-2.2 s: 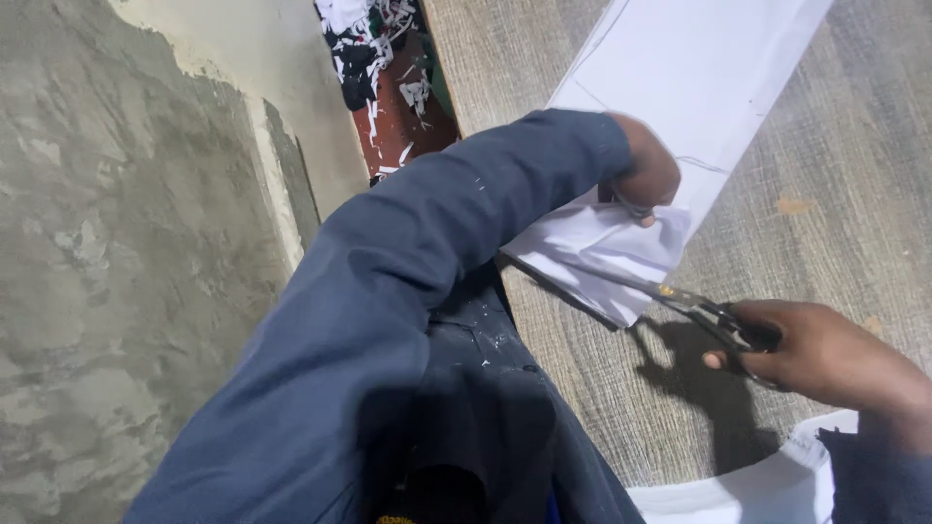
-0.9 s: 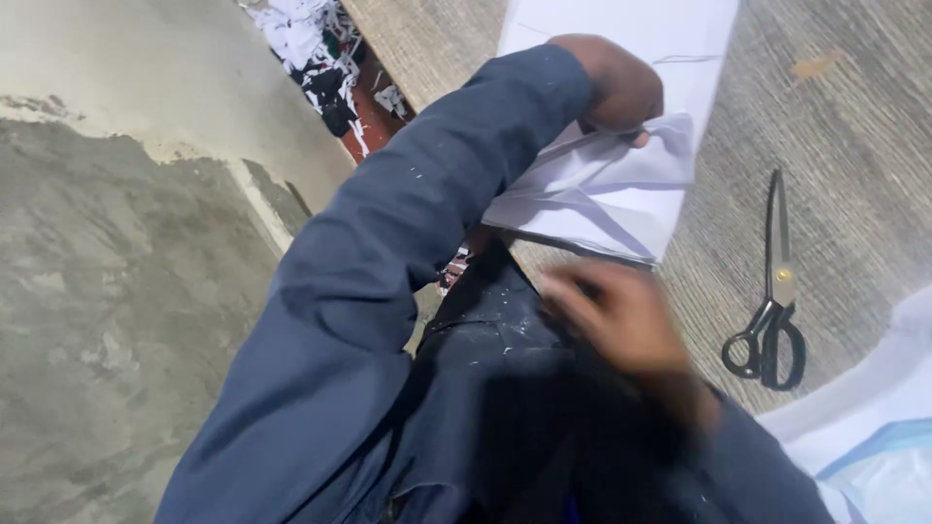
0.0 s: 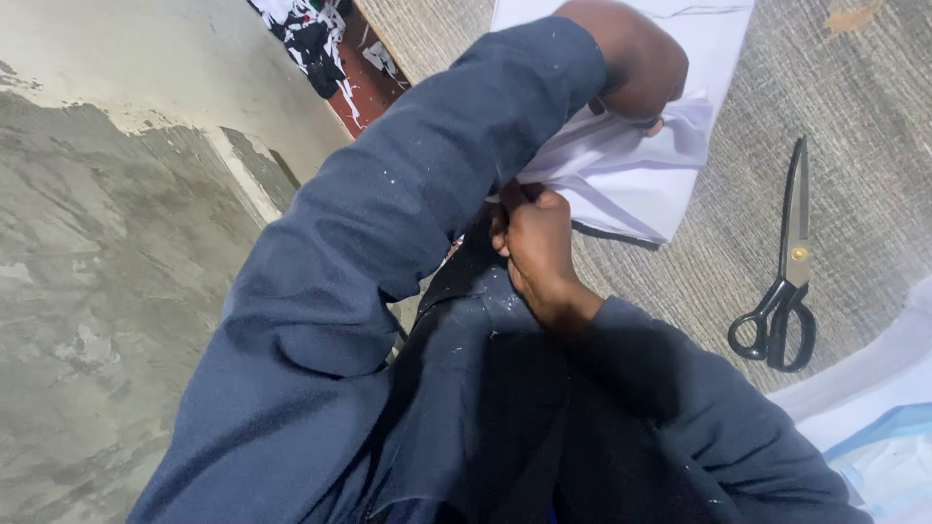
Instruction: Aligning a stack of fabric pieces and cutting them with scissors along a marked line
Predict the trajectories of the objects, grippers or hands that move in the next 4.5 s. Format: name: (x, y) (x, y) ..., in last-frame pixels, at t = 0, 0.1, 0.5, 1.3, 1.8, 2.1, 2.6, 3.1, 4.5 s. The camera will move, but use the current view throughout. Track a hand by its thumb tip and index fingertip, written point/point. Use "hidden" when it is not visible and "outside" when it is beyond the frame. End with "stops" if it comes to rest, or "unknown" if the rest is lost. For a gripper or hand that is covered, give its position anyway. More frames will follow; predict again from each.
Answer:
black-handled tailor scissors: (795, 265) (795, 265) (795, 265) (795, 265) (795, 265) (795, 265) (789, 262) (793, 265) (657, 221)
long stack of marked white fabric pieces: (648, 124) (648, 129) (608, 75) (642, 144) (645, 151) (603, 78) (599, 82) (605, 69) (623, 37)
left hand: (655, 129)/(629, 120) (655, 126)/(634, 126) (635, 178)/(631, 186) (646, 124)/(633, 106) (637, 130)/(625, 133) (649, 178)/(645, 167) (633, 194)/(622, 187) (628, 209)/(614, 190) (633, 177)/(597, 188)
right hand: (504, 196)/(505, 218) (504, 212)/(506, 219) (515, 218)/(515, 246) (526, 170)/(527, 203) (504, 203)/(507, 228) (512, 239)/(510, 274) (771, 328)/(794, 326) (785, 340)/(775, 337) (720, 274)/(741, 259)

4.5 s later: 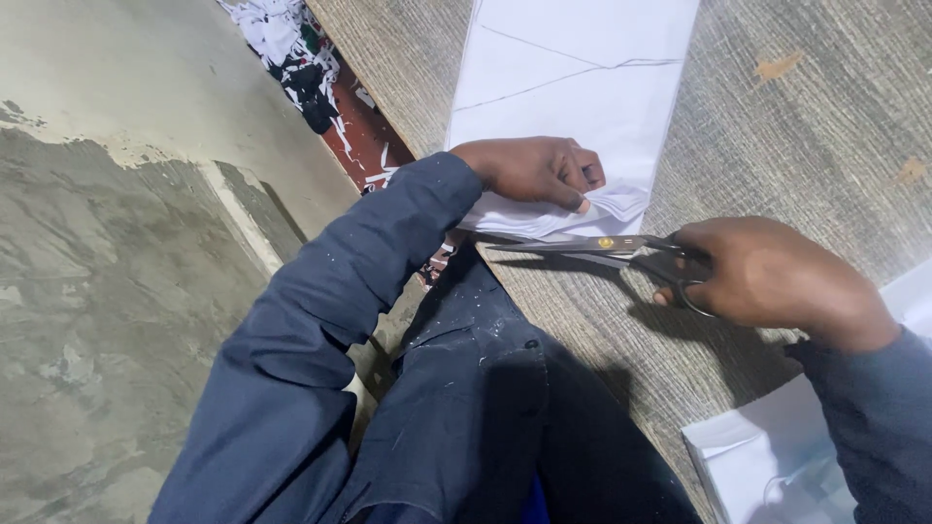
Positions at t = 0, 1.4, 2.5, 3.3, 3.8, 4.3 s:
black-handled tailor scissors: (612, 246) (576, 238) (542, 234) (660, 327) (740, 343) (740, 343)
long stack of marked white fabric pieces: (571, 87) (566, 97) (568, 93) (588, 134) (606, 71) outside
left hand: (588, 206)/(557, 217) (588, 193)/(584, 209) (587, 177)/(576, 196) (581, 89)/(557, 94) (613, 182)/(606, 170) (563, 235)/(579, 266)
right hand: (669, 294)/(687, 280) (630, 284)/(648, 261) (620, 272)/(625, 256) (689, 388)/(699, 386) (701, 245)/(644, 224) (640, 184)/(635, 151)

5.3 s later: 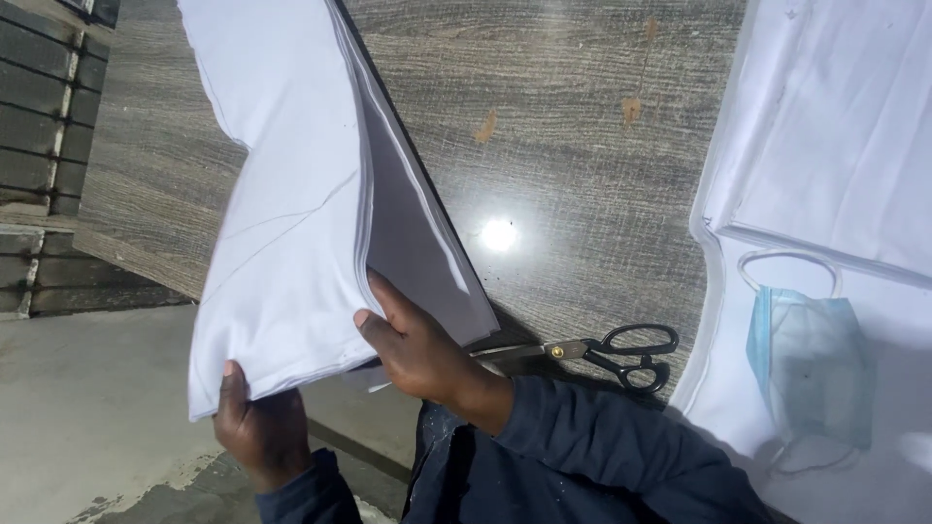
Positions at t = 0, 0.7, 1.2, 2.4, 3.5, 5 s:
long stack of marked white fabric pieces: (306, 182) (322, 180) (334, 182) (346, 192) (347, 193) (361, 204)
left hand: (237, 362)/(234, 340) (277, 359)/(274, 326) (304, 361)/(295, 331) (354, 354)/(354, 341) (358, 350)/(356, 337) (352, 361)/(353, 391)
right hand: (363, 312)/(360, 265) (370, 313)/(361, 267) (396, 312)/(387, 271) (422, 309)/(420, 272) (447, 304)/(440, 303) (479, 313)/(493, 330)

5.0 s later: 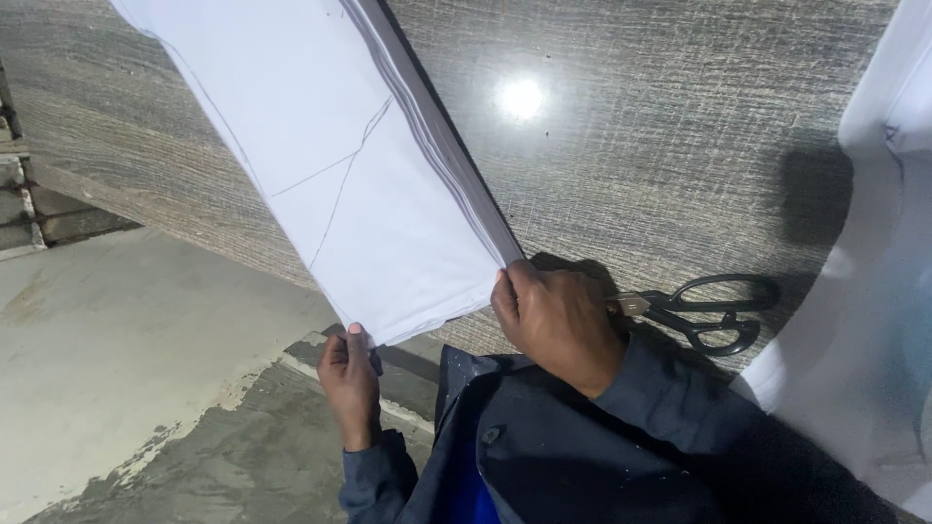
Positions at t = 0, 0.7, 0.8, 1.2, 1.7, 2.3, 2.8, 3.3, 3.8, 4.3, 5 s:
long stack of marked white fabric pieces: (320, 131) (274, 107) (251, 81) (237, 48) (235, 1) outside outside outside outside outside outside
left hand: (352, 329)/(360, 362) (315, 299)/(288, 281) (322, 272)/(290, 247) (328, 282)/(295, 255) (334, 271)/(305, 252) (345, 279)/(310, 265) (344, 278)/(314, 269) outside outside outside (288, 0)/outside
right hand: (501, 279)/(520, 300) (431, 219)/(439, 204) (421, 188)/(438, 170) (385, 138)/(422, 123) (316, 1)/outside outside outside outside outside outside (331, 114)/(366, 124)

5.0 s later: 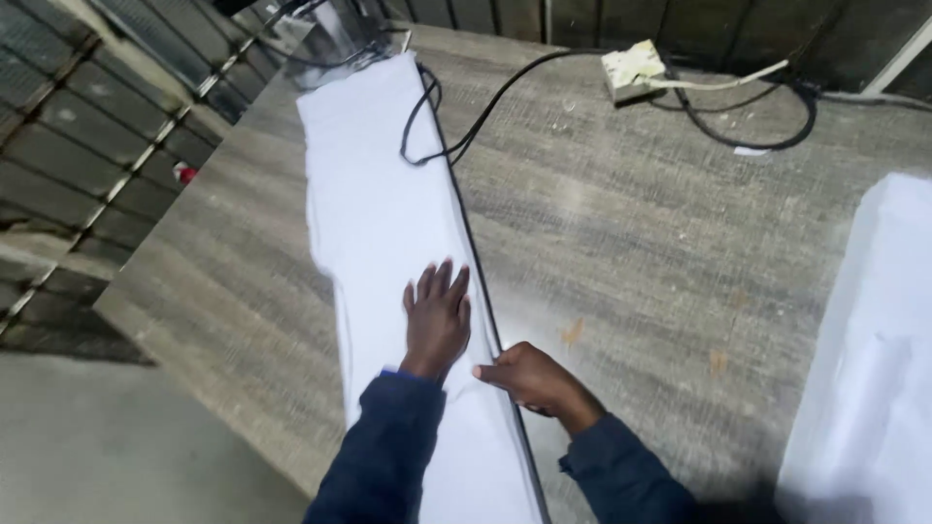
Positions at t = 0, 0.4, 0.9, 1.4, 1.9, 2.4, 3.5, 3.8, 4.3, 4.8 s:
long stack of marked white fabric pieces: (400, 262) (409, 306) (420, 331) (423, 323) (433, 331) (453, 321) (459, 323) stops
left hand: (468, 300)/(470, 269) (438, 430)/(431, 393) outside outside outside outside outside outside outside outside
right hand: (480, 372)/(503, 387) (491, 518)/(516, 515) outside/(429, 478) outside/(473, 469) outside/(485, 471) outside/(496, 462) (516, 520)/(508, 460) (521, 516)/(513, 458) (526, 510)/(516, 457) (538, 506)/(528, 456)

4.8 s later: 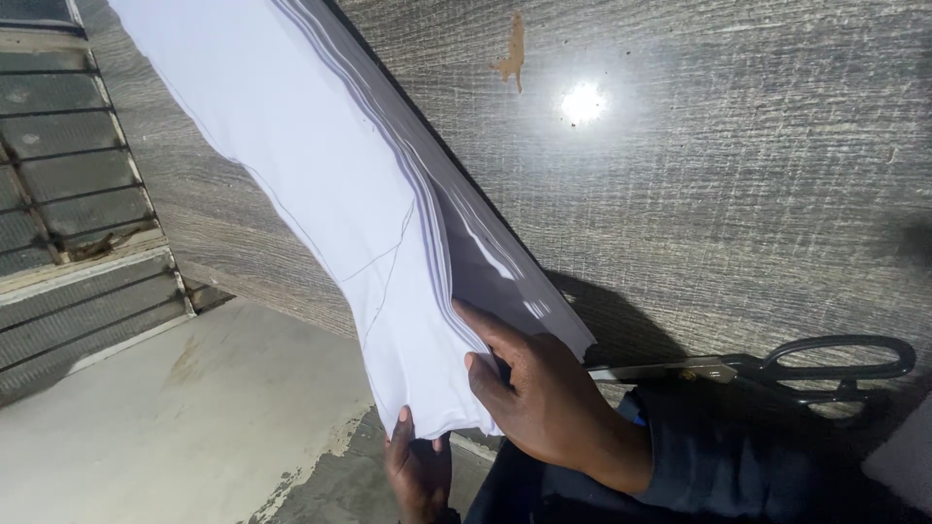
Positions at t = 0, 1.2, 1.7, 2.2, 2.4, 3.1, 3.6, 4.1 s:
long stack of marked white fabric pieces: (332, 160) (346, 158) (343, 161) (341, 163) (344, 164) (347, 167) (321, 166) (299, 166)
left hand: (409, 412)/(404, 383) (420, 409)/(418, 385) (441, 416)/(419, 402) (437, 429)/(417, 412) (441, 418)/(430, 407) (431, 405)/(439, 412) (420, 397)/(431, 432) (405, 358)/(408, 342)
right hand: (471, 361)/(456, 299) (496, 341)/(484, 300) (510, 329)/(527, 342) (517, 334)/(553, 363) (521, 331)/(556, 361) (547, 365)/(575, 388) (558, 364)/(587, 384) (284, 422)/(258, 375)

